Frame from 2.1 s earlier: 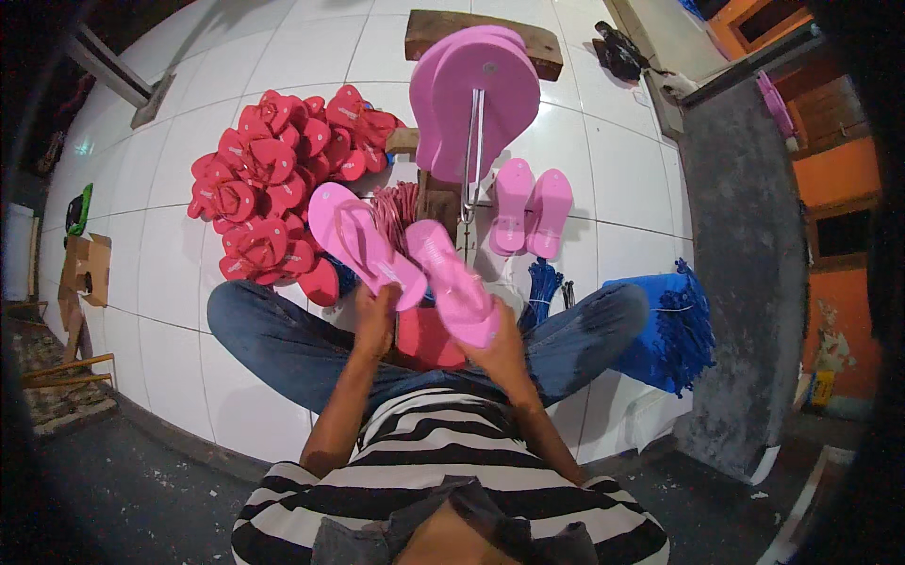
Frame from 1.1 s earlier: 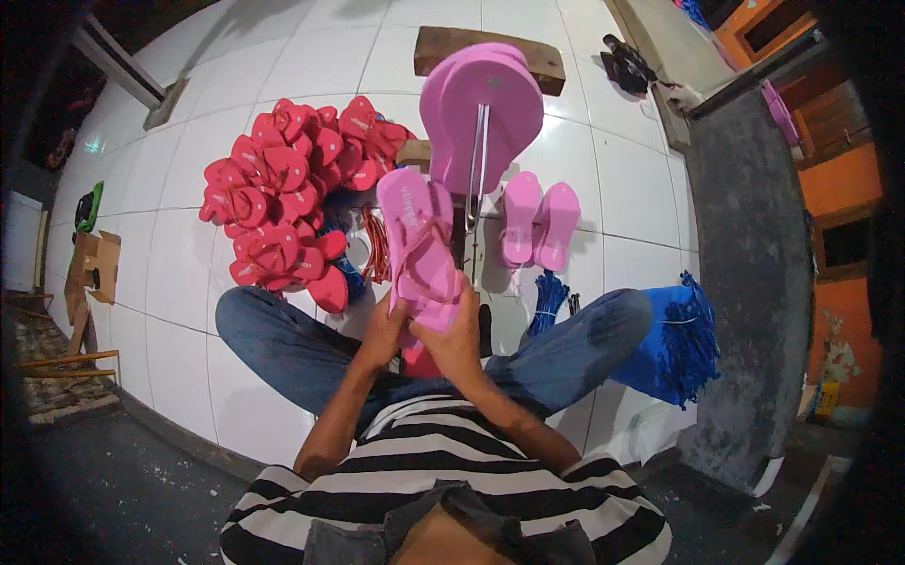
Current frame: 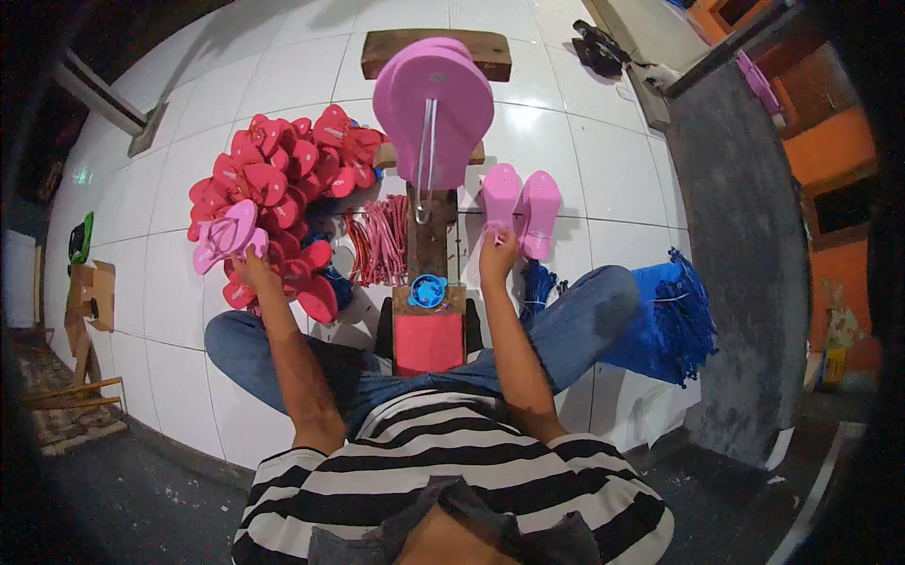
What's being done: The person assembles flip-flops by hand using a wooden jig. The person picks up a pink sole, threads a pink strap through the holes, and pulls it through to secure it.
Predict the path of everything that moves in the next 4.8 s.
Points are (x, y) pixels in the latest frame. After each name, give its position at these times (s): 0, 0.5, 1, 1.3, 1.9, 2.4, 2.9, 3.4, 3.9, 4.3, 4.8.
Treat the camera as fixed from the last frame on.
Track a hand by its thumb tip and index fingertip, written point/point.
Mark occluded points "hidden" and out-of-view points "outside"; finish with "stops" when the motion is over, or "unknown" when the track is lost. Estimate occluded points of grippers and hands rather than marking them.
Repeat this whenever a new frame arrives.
pink flip-flop: (225, 236) (219, 254) stops
left hand: (253, 244)/(238, 243) (372, 268)/(364, 251) (421, 311)/(412, 272) (423, 307)/(416, 270) (423, 307)/(415, 270) (426, 308)/(419, 266) (428, 306)/(420, 266) (424, 304)/(418, 269) (398, 271)/(388, 253) (384, 269)/(371, 266) (361, 251)/(353, 251)
right hand: (486, 230)/(501, 228) (478, 234)/(507, 222) (439, 280)/(443, 272) (438, 313)/(432, 284) (441, 311)/(435, 286) (502, 271)/(465, 226) (454, 205)/(436, 148) (436, 218)/(435, 156) (432, 210)/(433, 154) (452, 208)/(466, 196) (446, 255)/(448, 249)

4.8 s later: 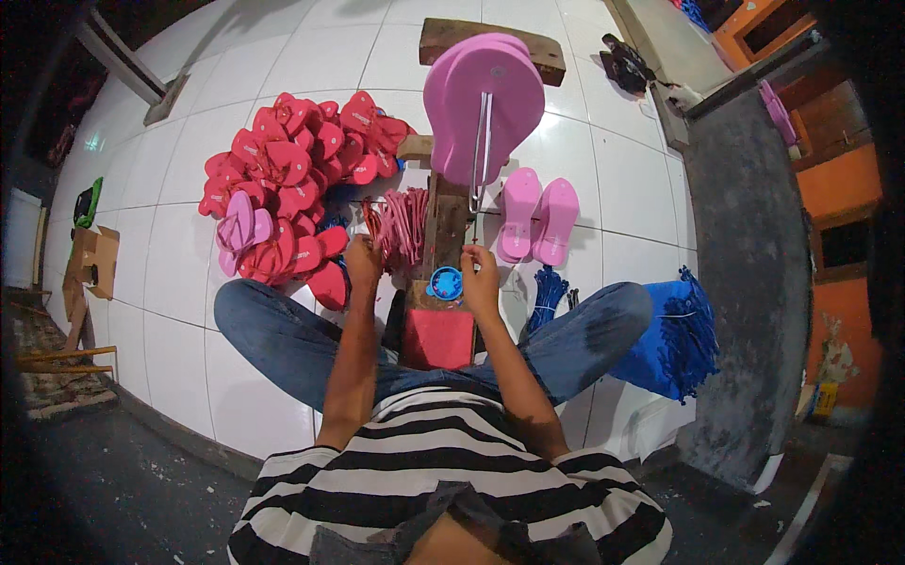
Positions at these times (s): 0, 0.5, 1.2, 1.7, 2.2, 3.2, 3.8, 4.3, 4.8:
pink strap: hidden (376, 199) (306, 220) (263, 174) (364, 270) (390, 353) (442, 320) (435, 307) (411, 263)
pink strap: hidden (386, 231) (350, 251) (399, 327) (385, 299) (502, 366) (490, 274) (494, 260) (450, 334)
left hand: (377, 241)/(369, 240) (356, 179)/(350, 168) (238, 182)/(246, 182) (193, 175)/(201, 179) (340, 222)/(347, 205) (362, 313)/(382, 291) (459, 293)/(469, 277) (435, 287)/(443, 277) (398, 232)/(417, 229)
right hand: (464, 253)/(466, 247) (405, 235)/(432, 207) (368, 278)/(377, 286) (386, 328)/(393, 334) (402, 227)/(407, 221) (515, 347)/(510, 356) (496, 231)/(478, 234) (496, 240)/(482, 244) (442, 312)/(445, 300)

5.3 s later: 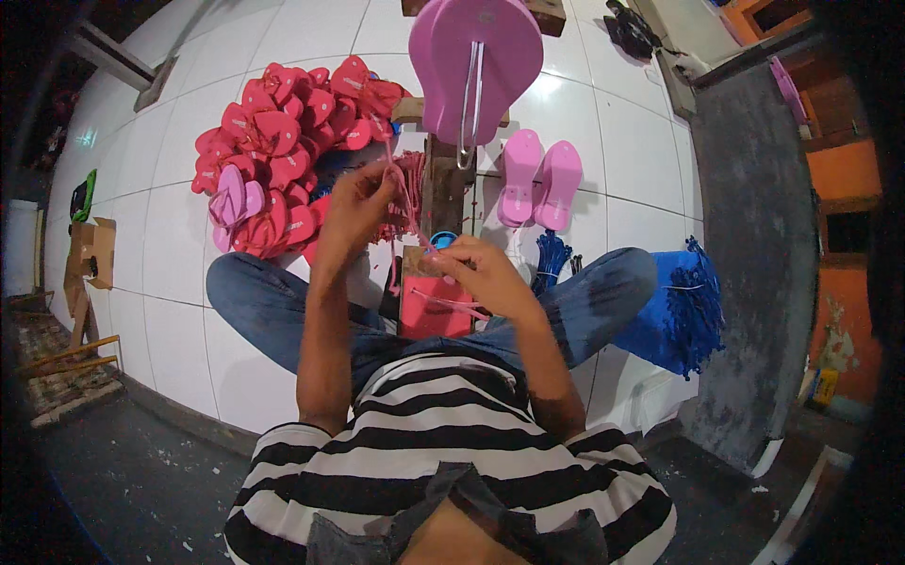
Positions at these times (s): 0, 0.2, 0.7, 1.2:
left hand: (396, 175)/(406, 168) (394, 174)/(402, 168) (395, 145)/(414, 141) (398, 143)/(429, 132)

